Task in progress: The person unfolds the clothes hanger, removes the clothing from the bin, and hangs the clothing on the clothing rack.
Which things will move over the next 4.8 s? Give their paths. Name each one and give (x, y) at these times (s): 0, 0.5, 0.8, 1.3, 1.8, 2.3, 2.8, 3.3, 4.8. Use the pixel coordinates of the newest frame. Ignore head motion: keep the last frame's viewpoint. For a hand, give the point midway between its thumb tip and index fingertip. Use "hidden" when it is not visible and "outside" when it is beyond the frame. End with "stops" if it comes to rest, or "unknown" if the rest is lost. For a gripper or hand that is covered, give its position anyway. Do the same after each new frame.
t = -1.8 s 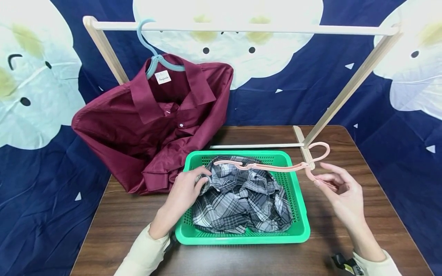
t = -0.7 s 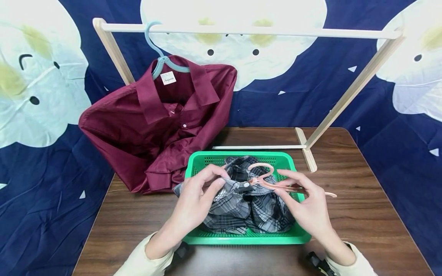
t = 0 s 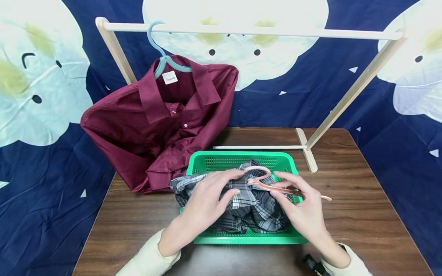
pink folding clothes hanger: (253, 182) (245, 175) (239, 170) (237, 166) (234, 164) (231, 163) (227, 162) (222, 156) (225, 159)
left hand: (237, 182) (232, 173) (225, 169) (223, 166) (221, 164) (217, 163) (216, 162) (210, 155) (212, 154)
right hand: (269, 184) (300, 173) (336, 156) (273, 170) (270, 178) (307, 168) (317, 172) (309, 177) (297, 184)

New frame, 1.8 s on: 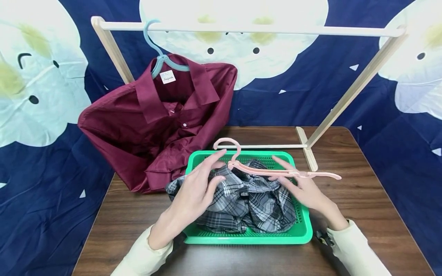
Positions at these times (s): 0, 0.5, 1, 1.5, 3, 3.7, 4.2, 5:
pink folding clothes hanger: (233, 164) (229, 163) (226, 162) (221, 157) (223, 159) (224, 158) (220, 157) (229, 165)
left hand: (219, 164) (216, 164) (215, 162) (208, 155) (210, 154) (211, 153) (212, 157) (223, 164)
right hand: (270, 178) (307, 168) (316, 172) (308, 177) (296, 184) (298, 188) (296, 181) (295, 180)

